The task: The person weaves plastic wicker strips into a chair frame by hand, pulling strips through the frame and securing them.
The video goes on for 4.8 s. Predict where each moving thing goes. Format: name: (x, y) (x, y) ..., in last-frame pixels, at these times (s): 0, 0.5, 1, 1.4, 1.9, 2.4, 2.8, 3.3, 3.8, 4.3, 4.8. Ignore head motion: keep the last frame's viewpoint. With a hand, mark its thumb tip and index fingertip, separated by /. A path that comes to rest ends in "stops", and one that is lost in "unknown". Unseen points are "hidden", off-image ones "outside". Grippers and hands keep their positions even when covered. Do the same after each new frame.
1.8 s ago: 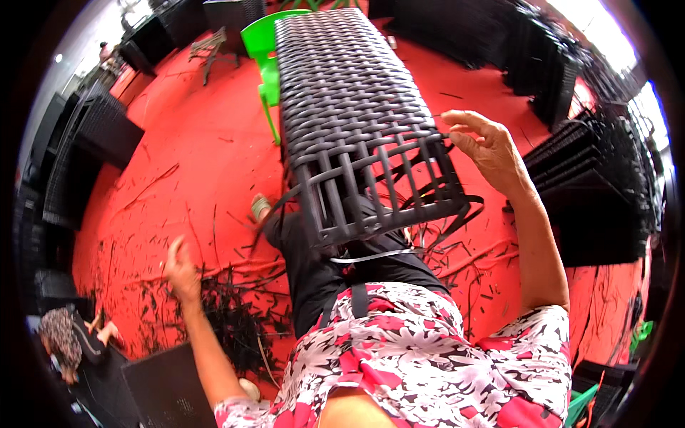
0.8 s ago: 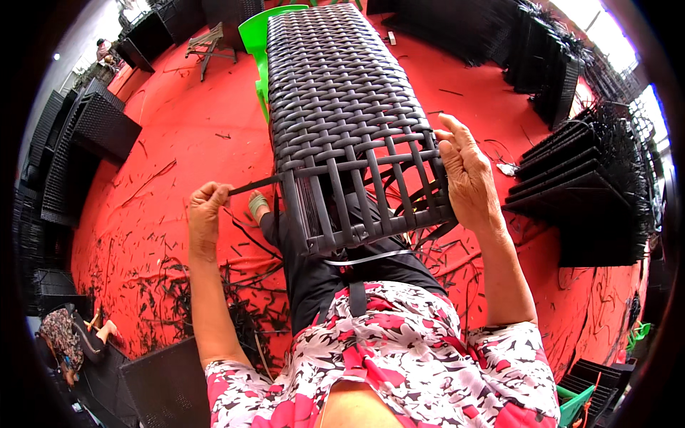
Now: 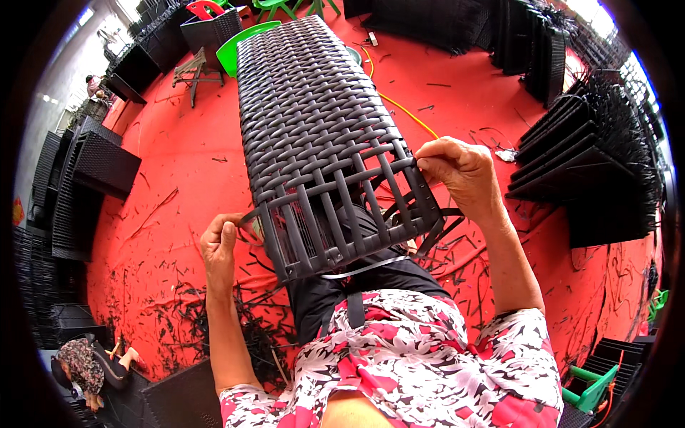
black woven wicker chair frame: (319, 144) (312, 138) (308, 143) (314, 140) (312, 132) (300, 143) (296, 144) (307, 132) stops
black plastic wicker strip: hidden hidden hidden hidden hidden (278, 173) (277, 168) (536, 137) (550, 166) (518, 150) (490, 178)
left hand: (236, 221)/(244, 220) (241, 223)/(241, 230) (242, 209)/(239, 225) (245, 208)/(248, 220) (257, 206)/(264, 208) (277, 179)/(282, 187) (267, 160)/(259, 164) (503, 172)/(499, 160) (474, 225)/(474, 209) (521, 176)/(494, 165) (492, 193)/(492, 210)
right hand: (420, 162)/(420, 161) (404, 145)/(403, 141) (399, 150)/(399, 151) (393, 158)/(366, 155) (390, 160)/(379, 152) (423, 124)/(420, 114) (484, 105)/(481, 100) (556, 108)/(561, 98) (611, 88)/(590, 74) (498, 227)/(498, 211) (490, 274)/(482, 261)

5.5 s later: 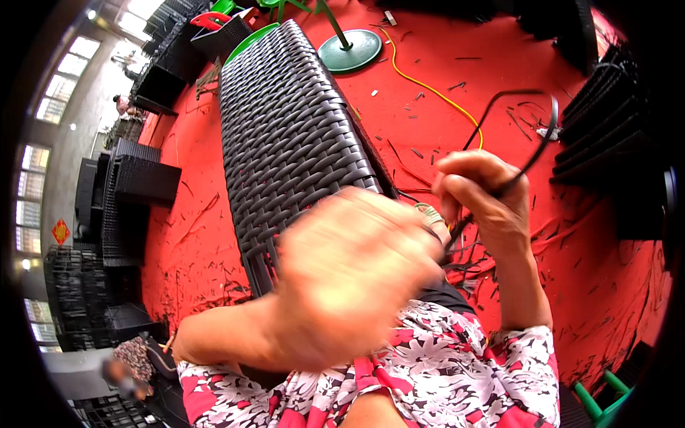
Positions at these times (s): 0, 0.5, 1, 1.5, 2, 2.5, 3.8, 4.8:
black woven wicker chair frame: (294, 150) (300, 151) (299, 149) (299, 147) (297, 146) (305, 140) (301, 164) (301, 164)
black plastic wicker strip: (514, 180) (444, 169) (450, 174) (453, 225) (458, 192) (465, 202) (290, 190) (440, 144)
left hand: (421, 261)/(421, 251) (341, 197)/(344, 188) (337, 202)/(343, 188) (335, 193)/(346, 183) (338, 190)/(347, 174) (349, 193)/(352, 173) (181, 140)/(205, 126) (530, 228)/(536, 252)
right hand: (451, 178)/(440, 169) (382, 184)/(383, 174) (381, 186)/(382, 178) (382, 184)/(382, 176) (385, 191)/(376, 168) (390, 178)/(385, 163) (477, 60)/(468, 28) (481, 255)/(452, 235)

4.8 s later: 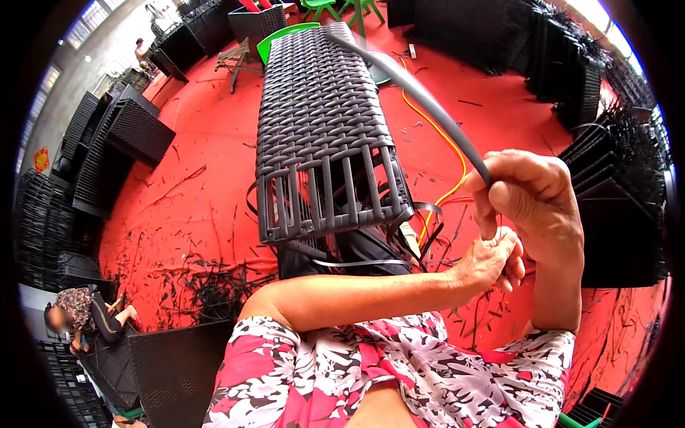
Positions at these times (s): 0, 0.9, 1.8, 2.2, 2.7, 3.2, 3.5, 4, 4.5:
black woven wicker chair frame: (321, 131) (325, 115) (331, 115) (331, 114) (342, 109) (327, 113) (331, 119) (317, 113) (324, 119)
black plastic wicker strip: (455, 134) (413, 173) (419, 175) (404, 183) (370, 132) (371, 152) (381, 168) (348, 155) (339, 141)
left hand: (513, 232)/(516, 257) (364, 175)/(368, 165) (375, 184)/(371, 175) (378, 189)/(373, 177) (356, 135)/(360, 129) (345, 182)/(345, 172) (351, 193)/(350, 178) (337, 150)/(333, 152) (315, 197)/(319, 184)
right hand: (497, 187)/(469, 181) (429, 176)/(428, 181) (435, 170)/(427, 172) (417, 175)/(413, 175) (394, 151)/(387, 136) (396, 161)/(392, 151) (408, 172)/(410, 171) (365, 157)/(359, 151) (369, 151)/(364, 145)

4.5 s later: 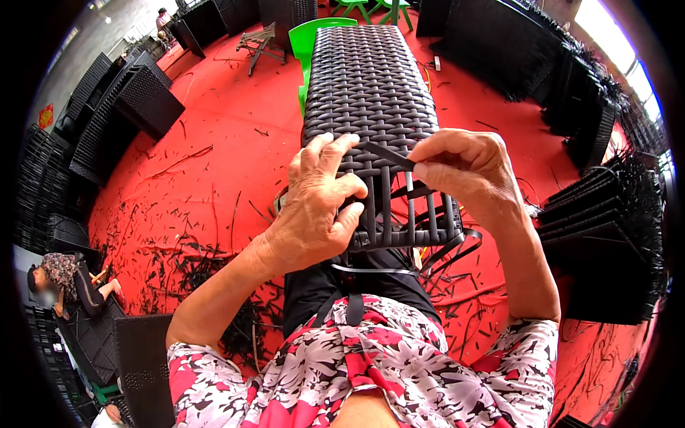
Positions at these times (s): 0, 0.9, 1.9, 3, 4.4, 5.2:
black woven wicker chair frame: (369, 128) (368, 119) (368, 119) (359, 130) (334, 134) (301, 157)
black plastic wicker strip: (390, 156) (360, 161) (413, 179) (344, 154) (323, 170) (328, 176)
left hand: (350, 202)/(357, 191) (359, 143)/(355, 147) (399, 187)/(397, 181) (333, 200)/(336, 181) (298, 181)/(290, 180) (336, 199)/(340, 202)
right hand: (417, 172)/(411, 165) (386, 183)/(383, 177) (414, 178)/(417, 173) (379, 161)/(375, 152) (352, 176)/(345, 158) (356, 169)/(337, 159)

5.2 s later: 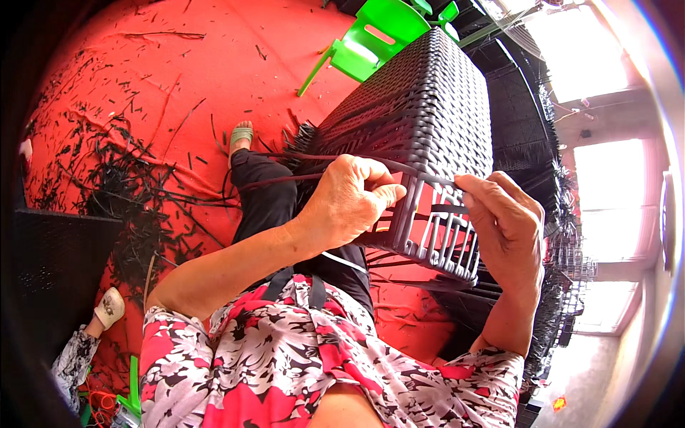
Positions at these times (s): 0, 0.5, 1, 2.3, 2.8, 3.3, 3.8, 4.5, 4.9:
black woven wicker chair frame: (423, 144) (421, 147) (418, 146) (425, 156) (443, 165) (441, 162) (439, 160) (437, 156) (434, 154)
black plastic wicker strip: (420, 174) (429, 195) (422, 191) (288, 185) (369, 184) (336, 180) (415, 201) stops
left hand: (400, 194)/(395, 196) (418, 199)/(409, 194) (407, 186)/(400, 188) (120, 176)/(115, 180) (337, 172)/(332, 176) (165, 148)/(163, 141) (344, 163)/(343, 156) (352, 170)/(339, 169) (342, 156)/(333, 153)
right hand: (472, 199)/(466, 180) (464, 213)/(457, 195) (459, 203)/(448, 187) (478, 233)/(493, 209) (480, 244)/(486, 229) (477, 245)/(475, 232) (473, 231)/(457, 218) (468, 217)/(444, 232) (468, 226)/(452, 236)

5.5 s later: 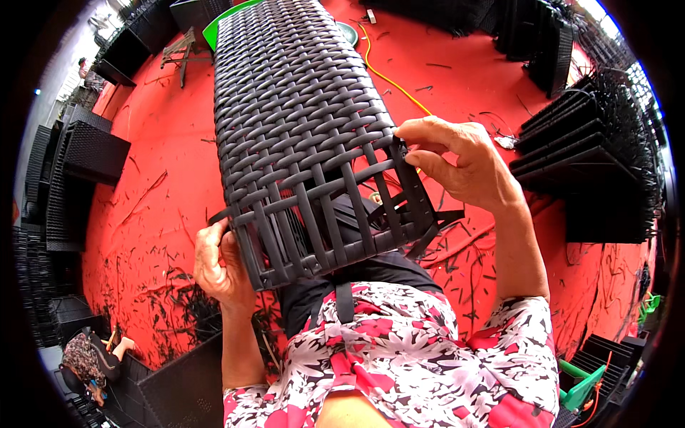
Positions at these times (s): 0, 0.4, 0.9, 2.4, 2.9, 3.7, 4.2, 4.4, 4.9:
black woven wicker chair frame: (302, 134) (301, 134) (300, 133) (274, 109) stops
black plastic wicker strip: (316, 192) (314, 186) (306, 177) hidden hidden hidden hidden hidden hidden
black plastic wicker strip: hidden hidden hidden (476, 180) (487, 105) (478, 91) (522, 128) (448, 174) (444, 88)
left hand: (229, 230)/(226, 219) (231, 232)/(227, 218) (224, 224)/(214, 212) (475, 108)/(460, 54) (424, 151)/(421, 126) (436, 134)/(442, 125) (454, 148)/(448, 107) (384, 32)/(397, 36) (165, 27)/(210, 9)
right hand: (407, 156)/(402, 129) (407, 157)/(406, 146) (396, 141)/(400, 135) (476, 103)/(475, 83) (546, 72)/(543, 62) (538, 120)/(534, 106) (570, 21)/outside (429, 82)/(415, 59) (502, 135)/(502, 113)

